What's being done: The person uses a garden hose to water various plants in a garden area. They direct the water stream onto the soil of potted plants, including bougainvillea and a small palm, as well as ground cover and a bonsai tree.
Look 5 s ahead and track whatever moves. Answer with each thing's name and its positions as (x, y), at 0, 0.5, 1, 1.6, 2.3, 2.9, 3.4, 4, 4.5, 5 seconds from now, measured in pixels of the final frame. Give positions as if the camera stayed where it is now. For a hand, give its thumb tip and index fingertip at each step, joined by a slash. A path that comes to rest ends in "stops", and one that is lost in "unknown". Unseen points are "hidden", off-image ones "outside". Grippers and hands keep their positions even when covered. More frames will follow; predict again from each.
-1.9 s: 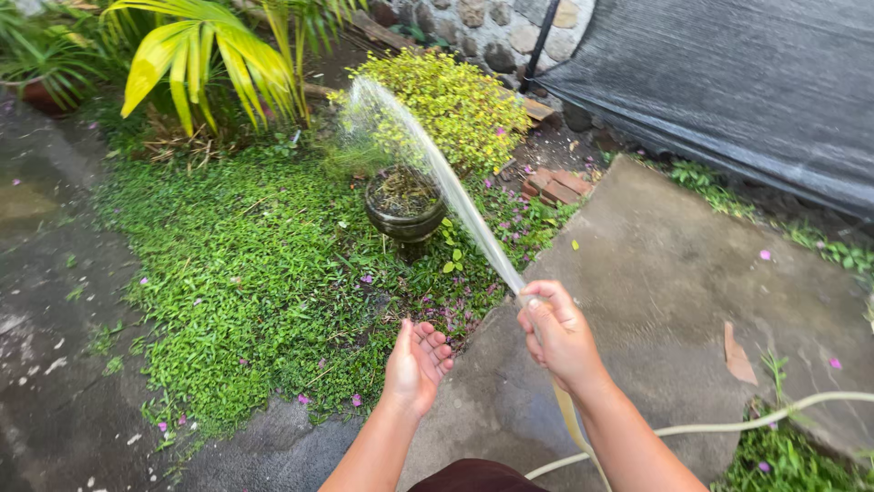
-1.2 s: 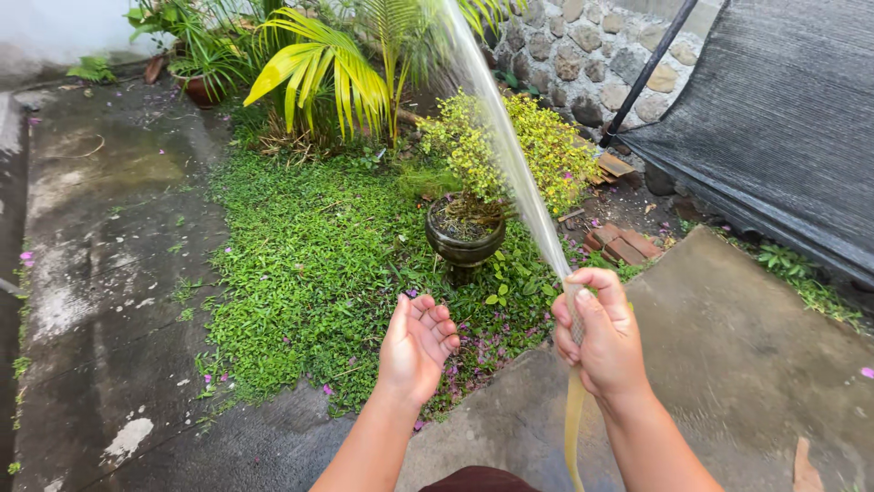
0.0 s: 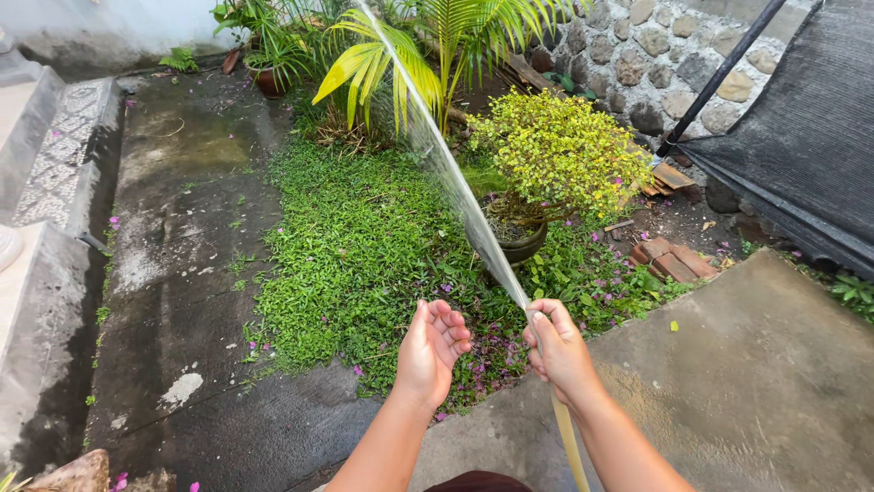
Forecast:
pale yellow garden hose: (560, 409) (544, 424) (541, 428) (544, 406) (540, 415) (542, 407) (537, 405) stops
right hand: (536, 315)/(530, 312) (511, 336)/(505, 335) (507, 343)/(501, 340) (534, 314)/(526, 307) (511, 322)/(504, 313) (521, 311)/(513, 305) (509, 311)/(501, 308) stops

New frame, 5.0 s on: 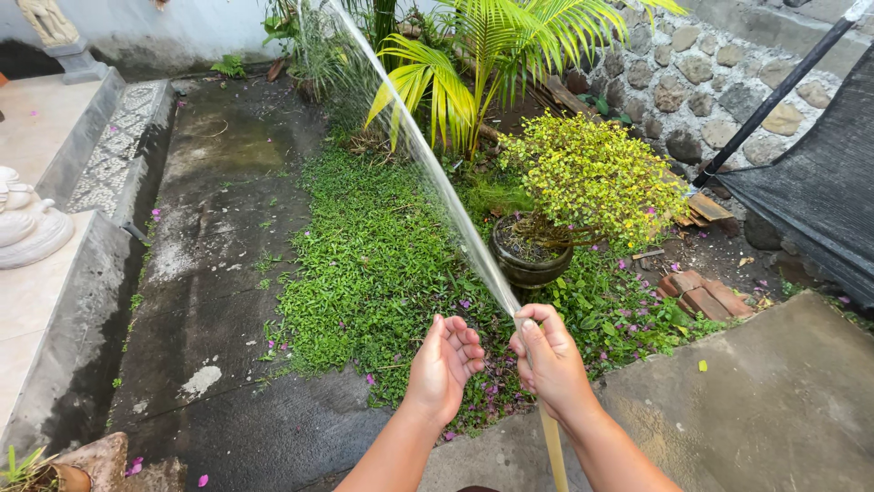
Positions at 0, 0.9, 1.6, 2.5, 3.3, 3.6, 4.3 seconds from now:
pale yellow garden hose: (549, 424) (547, 423) (546, 412) (555, 412) (520, 442) (520, 447) (515, 471)
left hand: (436, 317)/(460, 329) (433, 319)/(456, 331) (435, 318)/(458, 331) (461, 314)/(483, 329) (524, 377)/(517, 349) (527, 376)/(528, 340) (516, 389)/(518, 368)
right hand: (528, 323)/(520, 319) (525, 323)/(518, 318) (546, 309)/(541, 302) (553, 309)/(547, 305) (543, 356)/(550, 347) (564, 400)/(565, 396) (525, 404)/(509, 396)

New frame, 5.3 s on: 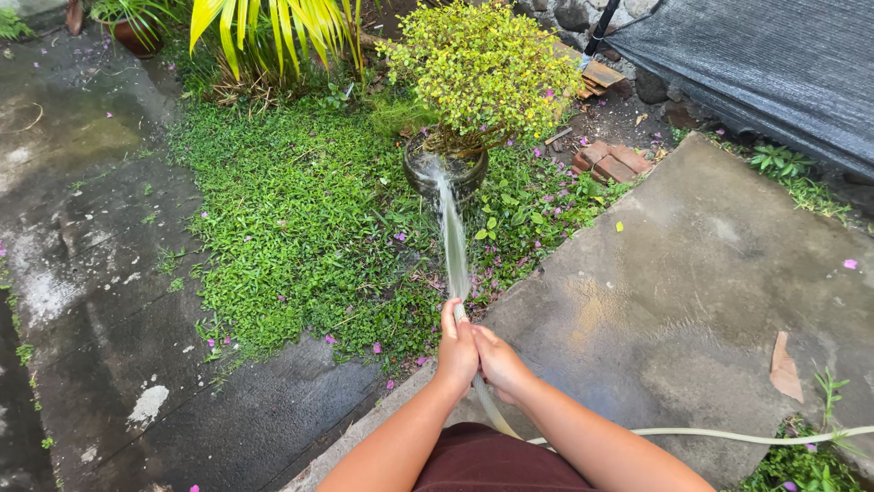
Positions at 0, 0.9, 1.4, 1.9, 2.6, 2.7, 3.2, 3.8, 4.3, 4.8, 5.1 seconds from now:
pale yellow garden hose: (482, 392) (482, 394) (485, 388) (479, 384) (479, 388) (478, 388) (474, 390) (461, 388) (456, 390) (469, 383) (486, 377)
left hand: (464, 322)/(460, 301) (467, 324)/(463, 302) (468, 314)/(465, 290) (468, 310)/(468, 286) (468, 316)/(465, 293) (468, 316)/(465, 294) (462, 317)/(461, 296) (445, 318)/(441, 297) (441, 320)/(437, 298) (458, 308)/(454, 283) (483, 293)/(482, 265)
right hand: (475, 334)/(459, 331) (477, 335)/(461, 330) (479, 325)/(462, 320) (479, 323)/(462, 318) (478, 328)/(462, 325) (477, 328)/(461, 326) (472, 329)/(455, 329) (455, 331)/(438, 329) (451, 333)/(436, 330) (467, 319)/(451, 313) (492, 307)/(477, 299)

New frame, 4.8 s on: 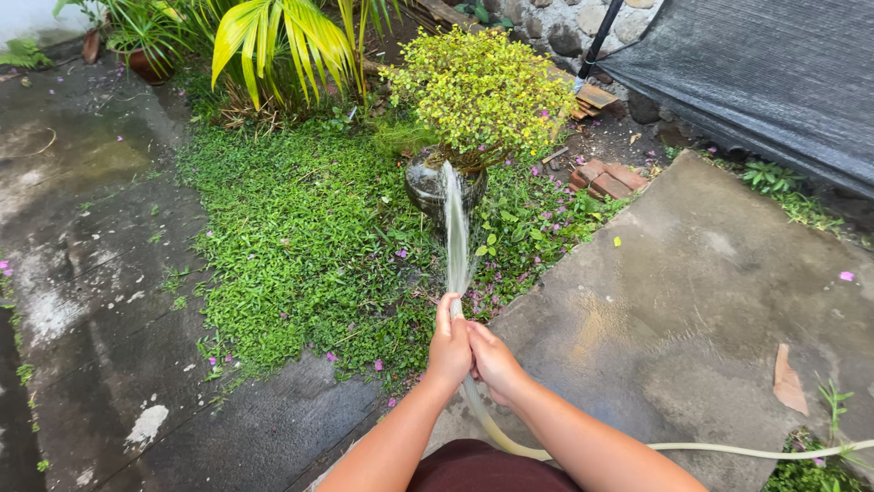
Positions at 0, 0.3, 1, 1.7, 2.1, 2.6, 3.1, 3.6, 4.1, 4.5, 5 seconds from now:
pale yellow garden hose: (471, 394) (488, 387) (500, 400) (522, 405) (563, 404) (564, 440) (550, 422) (512, 429) (436, 447) (404, 445) (395, 449)
left hand: (459, 319)/(456, 296) (483, 304)/(482, 276) (464, 315)/(463, 295) (494, 325)/(480, 302) (499, 352)/(496, 344) (515, 388)/(515, 384) (499, 375)/(504, 371) (420, 360)/(431, 352) (333, 377)/(349, 364) (299, 395)/(318, 378) (291, 394)/(311, 378)
right hand: (469, 331)/(453, 325) (493, 318)/(478, 311) (475, 328)/(466, 308) (497, 335)/(491, 305) (549, 336)/(547, 315) (560, 360)/(559, 352) (544, 346)/(543, 330) (473, 338)/(463, 320) (390, 337)/(376, 311) (363, 334)/(351, 310) (346, 341)/(328, 320)

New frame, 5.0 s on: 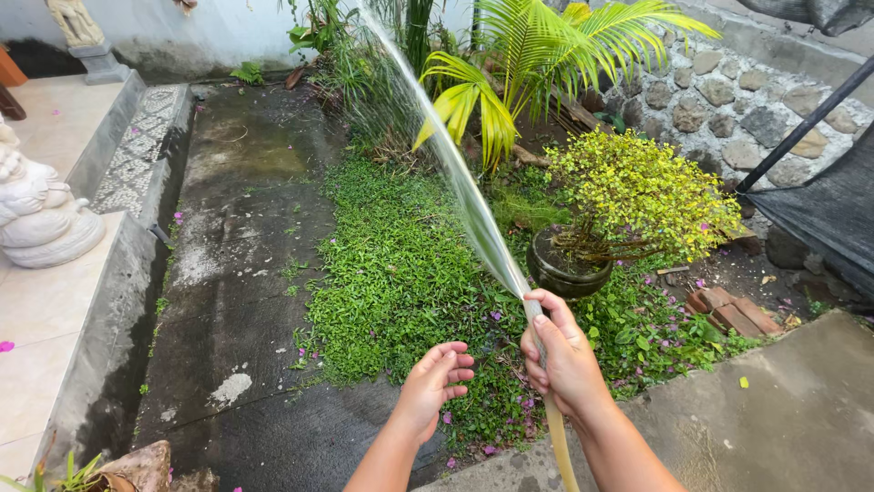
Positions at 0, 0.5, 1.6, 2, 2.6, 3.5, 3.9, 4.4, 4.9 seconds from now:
pale yellow garden hose: (553, 414) (556, 410) (525, 456) (521, 458) (556, 468) (552, 467) (552, 477) (558, 488) outside
left hand: (451, 353)/(465, 349) (459, 349)/(472, 343) (427, 409)/(438, 402) (431, 407)/(442, 402) (480, 391)/(491, 388) (479, 383)/(491, 382) (479, 383)/(491, 384) (498, 388)/(511, 390) (503, 387)/(515, 390)
right hand: (539, 317)/(526, 298) (540, 311)/(529, 294) (474, 388)/(462, 377) (487, 373)/(480, 360) (532, 375)/(526, 361) (546, 367)/(542, 351) (554, 375)/(551, 363) (564, 385)/(560, 371) (550, 396)/(547, 383)

